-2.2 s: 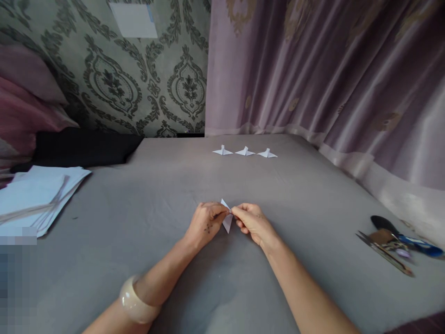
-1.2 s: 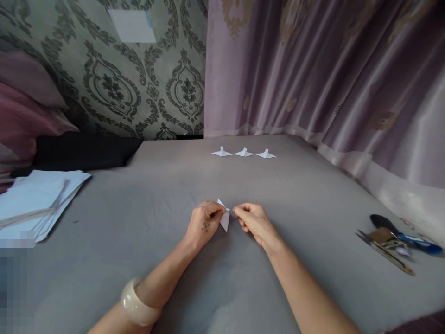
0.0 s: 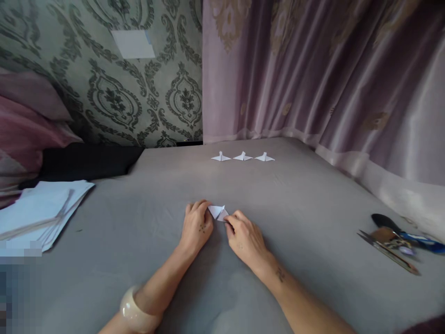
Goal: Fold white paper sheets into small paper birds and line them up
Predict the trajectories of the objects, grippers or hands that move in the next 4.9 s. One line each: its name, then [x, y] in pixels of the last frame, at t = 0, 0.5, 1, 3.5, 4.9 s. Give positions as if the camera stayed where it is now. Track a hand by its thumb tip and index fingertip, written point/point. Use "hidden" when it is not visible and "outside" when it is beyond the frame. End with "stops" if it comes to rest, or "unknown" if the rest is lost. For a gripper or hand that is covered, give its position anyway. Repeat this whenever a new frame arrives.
white paper bird: [218, 213] [220, 218] [226, 217] stops
left hand: [206, 212]/[214, 206] [211, 215]/[214, 212] [217, 222]/[225, 211] [224, 216]/[230, 217] [225, 216]/[231, 220]
right hand: [229, 224]/[223, 222] [225, 222]/[225, 220] [230, 218]/[224, 217] [228, 214]/[231, 218] unknown

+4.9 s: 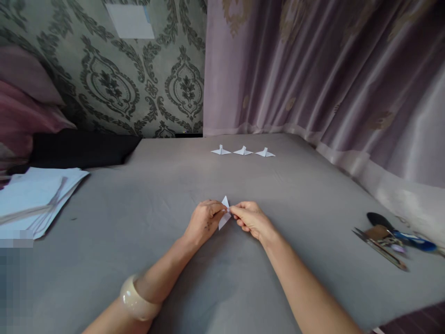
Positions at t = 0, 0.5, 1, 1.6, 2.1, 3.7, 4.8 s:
white paper bird: [225, 212] [226, 213] [227, 215] [207, 199] [207, 199] [202, 150] [198, 152]
left hand: [224, 210]/[230, 214] [225, 211]/[231, 214] [227, 212]/[232, 215] [206, 198]/[207, 193] [202, 201]/[201, 201] [201, 154]/[196, 151] unknown

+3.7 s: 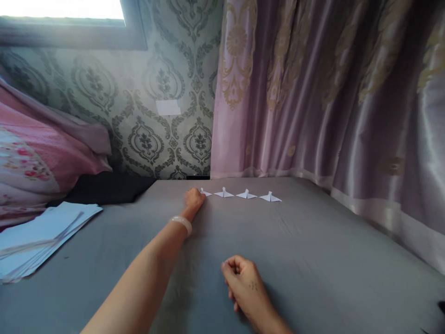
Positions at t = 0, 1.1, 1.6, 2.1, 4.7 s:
right hand: [222, 264]/[223, 274] [221, 269]/[222, 277] [218, 271]/[220, 277] [214, 269]/[220, 273] [212, 270]/[216, 276]

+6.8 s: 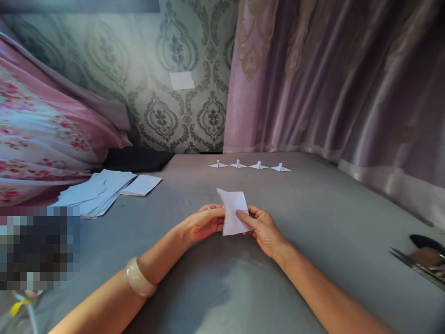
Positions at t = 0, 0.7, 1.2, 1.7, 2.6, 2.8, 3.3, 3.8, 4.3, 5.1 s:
left hand: [232, 210]/[238, 212] [223, 208]/[227, 206] [225, 209]/[225, 211] [210, 220]/[225, 204] [226, 214]/[222, 223] [225, 215]/[221, 222] [226, 224]/[240, 220] [222, 236]/[228, 232] [229, 220]/[226, 223] [234, 207]/[239, 213]
right hand: [237, 211]/[236, 215] [250, 201]/[244, 217] [253, 212]/[245, 194] [252, 218]/[244, 222] [249, 213]/[253, 223] [248, 213]/[254, 222] [250, 215]/[242, 215] [246, 227]/[240, 221] [257, 220]/[248, 223] [240, 214]/[246, 203]

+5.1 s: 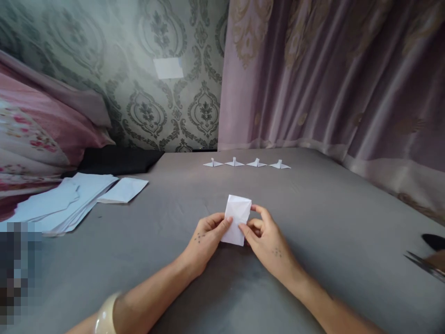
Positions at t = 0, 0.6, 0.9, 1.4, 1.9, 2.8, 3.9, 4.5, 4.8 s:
white square paper sheet: [236, 220] [237, 222] [238, 222] [237, 220] [236, 221] [233, 223] [233, 220] [234, 205] [236, 206]
left hand: [235, 216]/[240, 221] [223, 226]/[234, 225] [229, 229]/[233, 232] [232, 222]/[227, 229] [230, 223]/[226, 229] [234, 233]/[229, 237] [231, 230]/[226, 216] [227, 216]/[227, 217] [227, 217]/[228, 217]
right hand: [241, 222]/[247, 208] [248, 225]/[239, 222] [247, 234]/[241, 236] [245, 221]/[248, 230] [243, 221]/[249, 230] [245, 228]/[229, 218] [242, 227]/[241, 215] [249, 221]/[251, 216] [249, 222]/[247, 217]

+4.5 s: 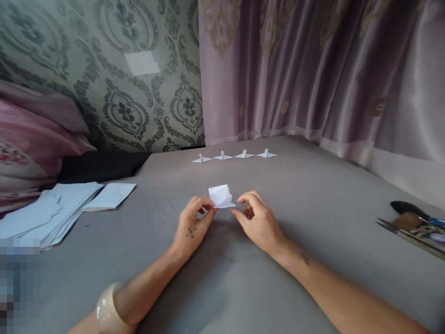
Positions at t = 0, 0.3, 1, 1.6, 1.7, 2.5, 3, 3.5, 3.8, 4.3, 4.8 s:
white square paper sheet: [221, 197] [222, 198] [226, 196] [220, 203] [221, 203] [218, 207] [217, 206] [219, 203] [218, 204] [221, 203] [224, 204]
left hand: [215, 209]/[215, 210] [215, 209]/[216, 209] [226, 218]/[225, 208] [212, 205]/[210, 212] [211, 207]/[207, 217] [206, 212]/[204, 221] [207, 209]/[202, 201] [221, 219]/[226, 220] [220, 217]/[222, 222] [223, 213]/[222, 216] [225, 213]/[223, 217]
right hand: [236, 210]/[238, 205] [236, 212]/[233, 207] [236, 215]/[225, 213] [239, 216]/[225, 213] [240, 214]/[227, 212] [240, 216]/[231, 211] [238, 217]/[233, 219] [238, 217]/[233, 217] [237, 219]/[233, 222] [238, 214]/[236, 220] [244, 209]/[235, 210]

